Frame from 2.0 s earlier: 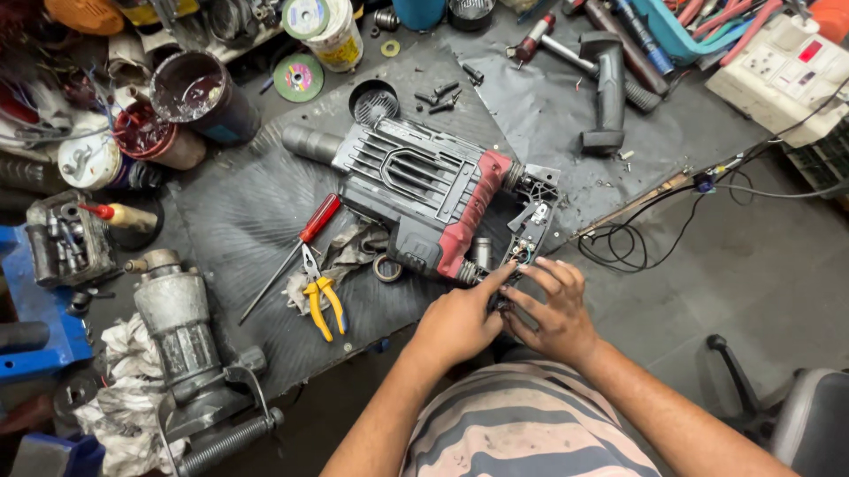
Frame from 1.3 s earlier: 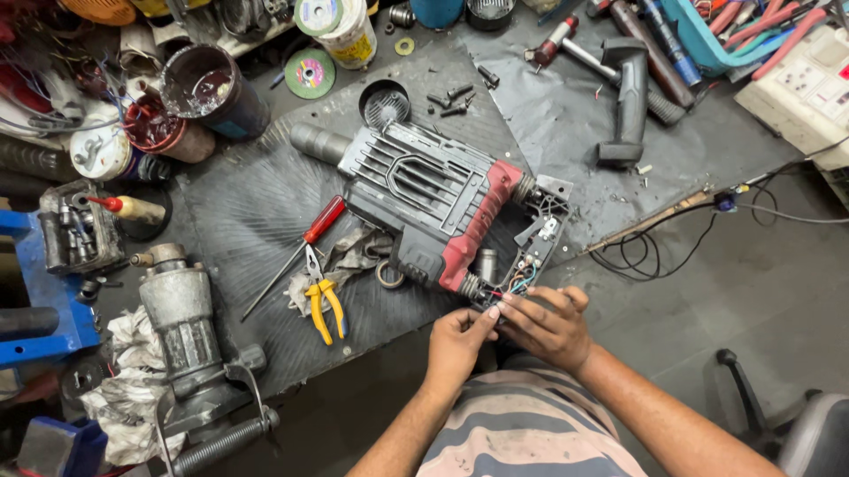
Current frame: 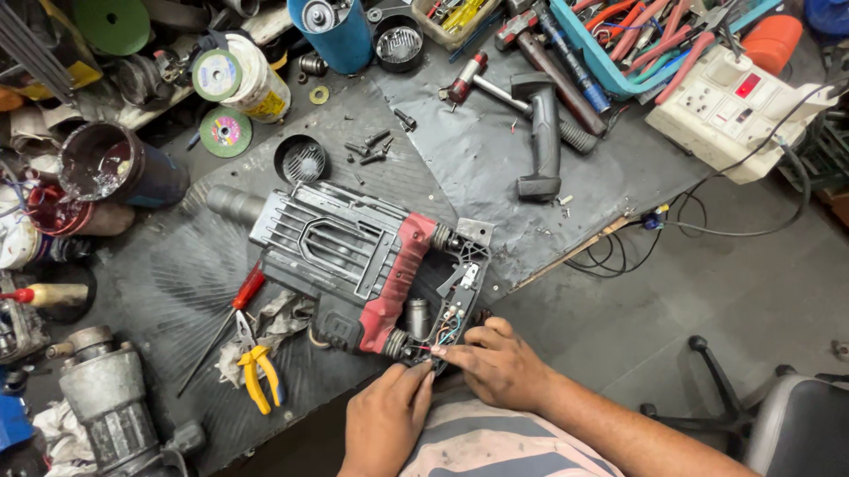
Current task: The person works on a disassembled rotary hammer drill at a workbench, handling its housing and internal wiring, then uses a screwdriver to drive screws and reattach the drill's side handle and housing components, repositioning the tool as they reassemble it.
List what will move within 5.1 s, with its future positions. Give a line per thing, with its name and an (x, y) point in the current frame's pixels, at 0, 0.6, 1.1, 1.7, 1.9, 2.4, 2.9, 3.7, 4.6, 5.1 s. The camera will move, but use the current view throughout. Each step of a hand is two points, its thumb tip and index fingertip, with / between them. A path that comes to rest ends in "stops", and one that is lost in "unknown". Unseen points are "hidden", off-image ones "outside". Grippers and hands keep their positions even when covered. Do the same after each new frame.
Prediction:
small metal cable clamp: (566, 200) (566, 200) (566, 200) (566, 200) (559, 205) (558, 207) (558, 216) (469, 329) (416, 358) (413, 362)
left hand: (433, 379)/(427, 366) (439, 374)/(432, 362) (427, 371)/(417, 365) (421, 367)/(408, 356) (421, 365)/(407, 355) (422, 365)/(405, 354) (422, 363)/(404, 352) (421, 364)/(403, 361) (415, 380)/(400, 362) (408, 381)/(395, 358)
right hand: (468, 370)/(444, 354) (571, 217)/(580, 206) (572, 215)/(578, 200) (568, 196)/(565, 187) (560, 208)/(563, 198) (563, 215)/(558, 197) (565, 223)/(571, 199) (476, 331)/(468, 321) (426, 370)/(412, 357) (414, 372)/(410, 357)

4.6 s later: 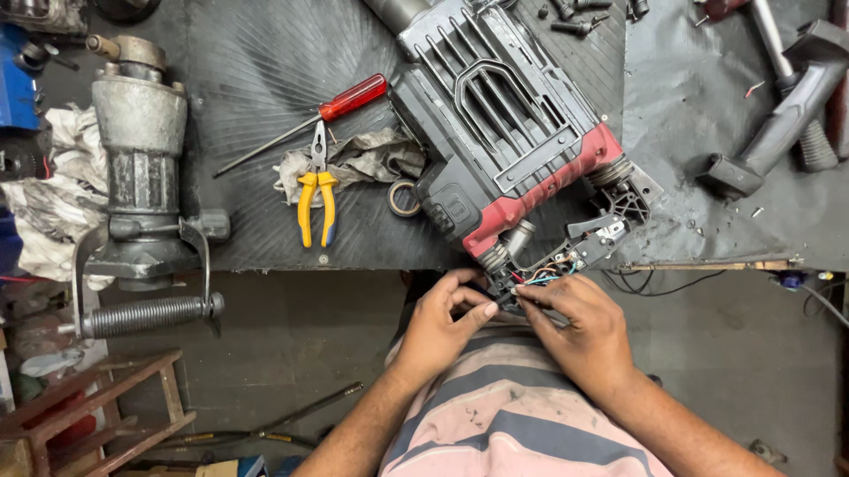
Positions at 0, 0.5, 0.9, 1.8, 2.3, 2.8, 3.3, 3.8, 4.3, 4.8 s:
red-handled screwdriver: (320, 115) (320, 115) (320, 115) (103, 59) (399, 334) (426, 347) (474, 401) (432, 409) (420, 398) (524, 355)
grey and red rotary hammer drill: (501, 119) (463, 86) (418, 81) (582, 131) (618, 159) (626, 166) (636, 179) (644, 174) (634, 176) (636, 181)
small metal cable clamp: (515, 289) (512, 294) (511, 291) (494, 292) (485, 296) stops
left hand: (494, 308)/(481, 280) (489, 306)/(477, 274) (472, 311)/(464, 274) (221, 39)/outside (413, 383)/(415, 333) (466, 405)/(469, 353) outside (478, 467)/(504, 438) (465, 449)/(499, 412) (586, 469)/(572, 416)
right hand: (526, 308)/(522, 288) (511, 303)/(517, 286) (503, 303)/(512, 287) (501, 306)/(513, 299) (500, 310)/(511, 303) stops

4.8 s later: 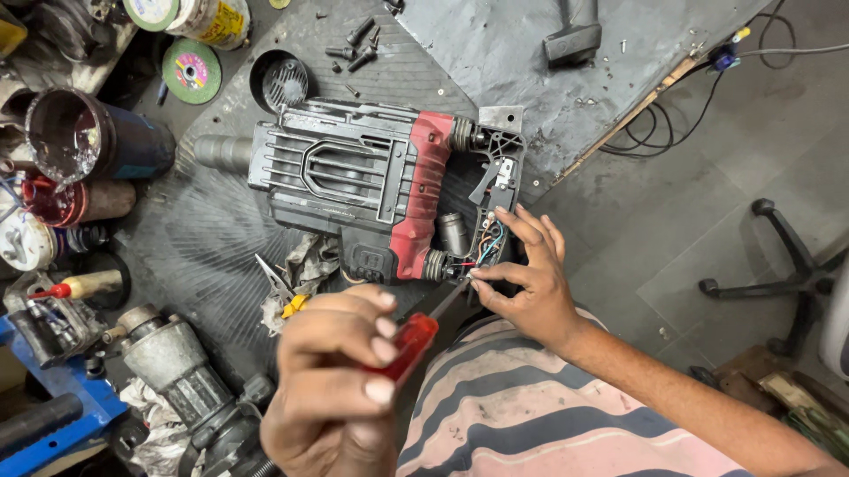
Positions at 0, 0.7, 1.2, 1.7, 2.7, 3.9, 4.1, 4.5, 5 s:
red-handled screwdriver: (414, 338) (385, 391) (359, 381) hidden hidden (371, 317) (382, 331) (382, 325) (374, 421)
grey and red rotary hammer drill: (353, 179) (306, 211) (273, 254) (271, 264) (313, 243) (283, 262) (289, 259) (293, 243) (308, 234)
left hand: (375, 421)/(384, 382) (347, 308)/(446, 304) (345, 347)/(422, 339) (393, 397)/(426, 323) (359, 381)/(406, 368) (382, 321)/(401, 292) (391, 323)/(407, 291) (392, 318)/(404, 285) (385, 450)/(403, 369)
right hand: (478, 287)/(479, 274) (482, 299)/(497, 242) (486, 280)/(498, 246) (489, 283)/(489, 270) (494, 293)/(492, 280) (570, 160)/(564, 145) (509, 277)/(499, 272) (502, 276)/(493, 267) (500, 280)/(493, 270)

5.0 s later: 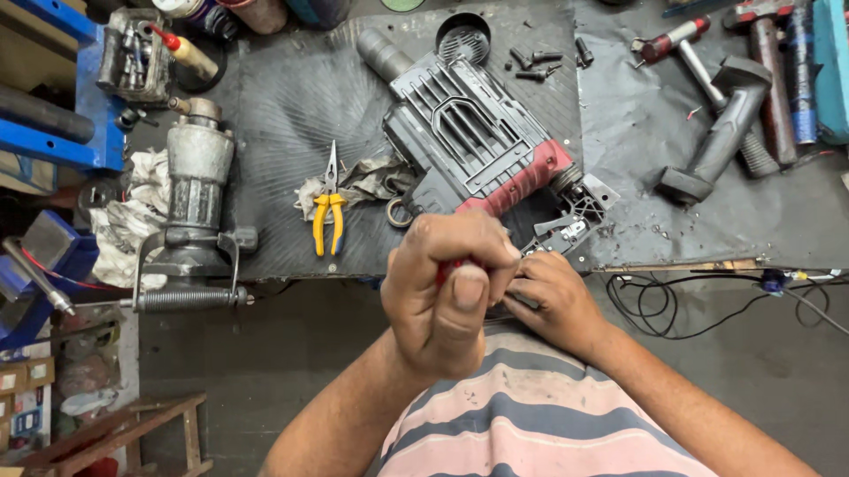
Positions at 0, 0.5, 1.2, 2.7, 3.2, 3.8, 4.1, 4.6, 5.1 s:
red-handled screwdriver: (451, 272) (455, 273) (452, 255) (541, 321) (542, 295) (509, 345) (528, 304) (503, 287) hidden
grey and red rotary hammer drill: (470, 140) (487, 140) (484, 141) (497, 139) (501, 139) (494, 132) (494, 136) (488, 135) (483, 136)
left hand: (473, 279)/(497, 254) (477, 281)/(495, 257) (472, 261)/(491, 239) (527, 293)/(562, 277) (519, 308)/(540, 290) (507, 317)/(535, 299) (535, 323)/(539, 284) (494, 309)/(492, 284) (546, 321)/(549, 331)
right hand: (505, 303)/(508, 291) (501, 298)/(503, 266) (500, 296)/(499, 273) (544, 282)/(547, 271) (559, 297)/(548, 272) (555, 287)/(544, 268) (566, 279)/(563, 264) (530, 283)/(545, 214) (531, 280)/(541, 219)

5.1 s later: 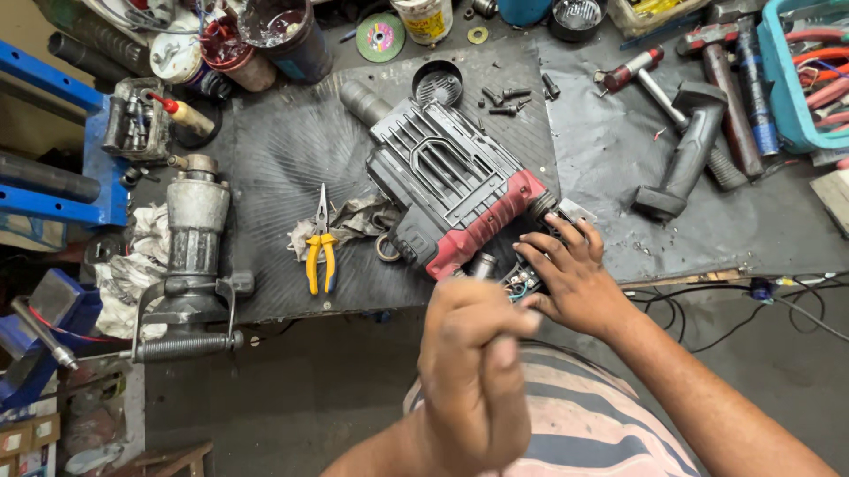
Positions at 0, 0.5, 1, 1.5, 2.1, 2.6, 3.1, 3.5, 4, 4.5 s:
left hand: (504, 349)/(512, 357) (515, 337)/(524, 355) (528, 359)/(504, 378) (542, 339)/(521, 350) (540, 338)/(535, 341) (561, 337)/(552, 350) (528, 345)/(527, 360) (492, 334)/(502, 318) (485, 304)/(496, 330) (444, 310)/(459, 330)
right hand: (517, 306)/(521, 247) (521, 318)/(513, 259) (493, 331)/(482, 303) (490, 306)/(486, 290) (490, 311)/(487, 288) (501, 345)/(486, 302) (491, 314)/(488, 287) (484, 322)/(487, 294) (471, 331)/(479, 291) (471, 314)/(490, 293)

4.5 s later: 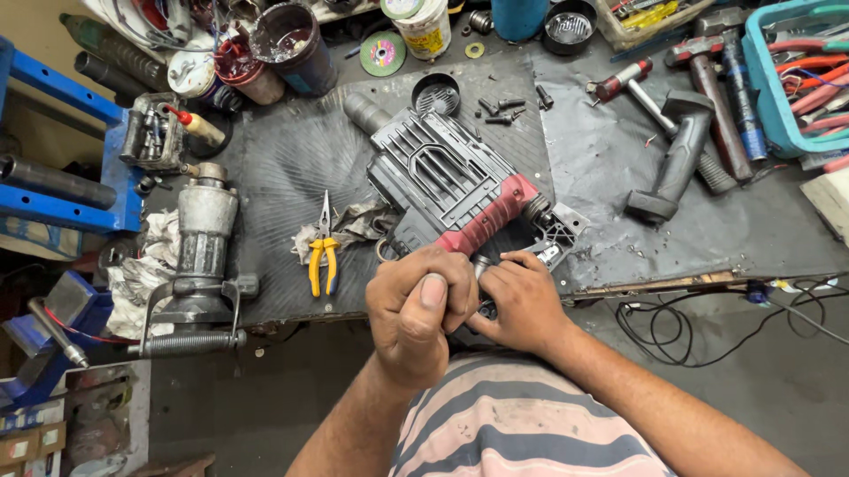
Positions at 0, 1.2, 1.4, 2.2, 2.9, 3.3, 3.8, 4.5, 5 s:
red-handled screwdriver: hidden (456, 262) hidden hidden (501, 309) (289, 233) (314, 192) stops
grey and red rotary hammer drill: (443, 182) (442, 182) (442, 181) (446, 183) (437, 187) (434, 191) (427, 189) (432, 189) (440, 186)
left hand: (432, 286)/(449, 309) (483, 267)/(487, 267) (473, 286)/(487, 297) (467, 292)/(478, 289) (491, 330)/(490, 308) (288, 237)/(309, 243) (325, 245)/(315, 218) (447, 311)/(438, 302) (447, 303)/(442, 301)
right hand: (468, 311)/(486, 291) (475, 334)/(472, 289) (480, 335)/(476, 300) (494, 325)/(478, 292) (489, 334)/(485, 290) (482, 313)/(488, 301) (462, 301)/(455, 284) (451, 291)/(455, 280) (460, 293)/(457, 277)

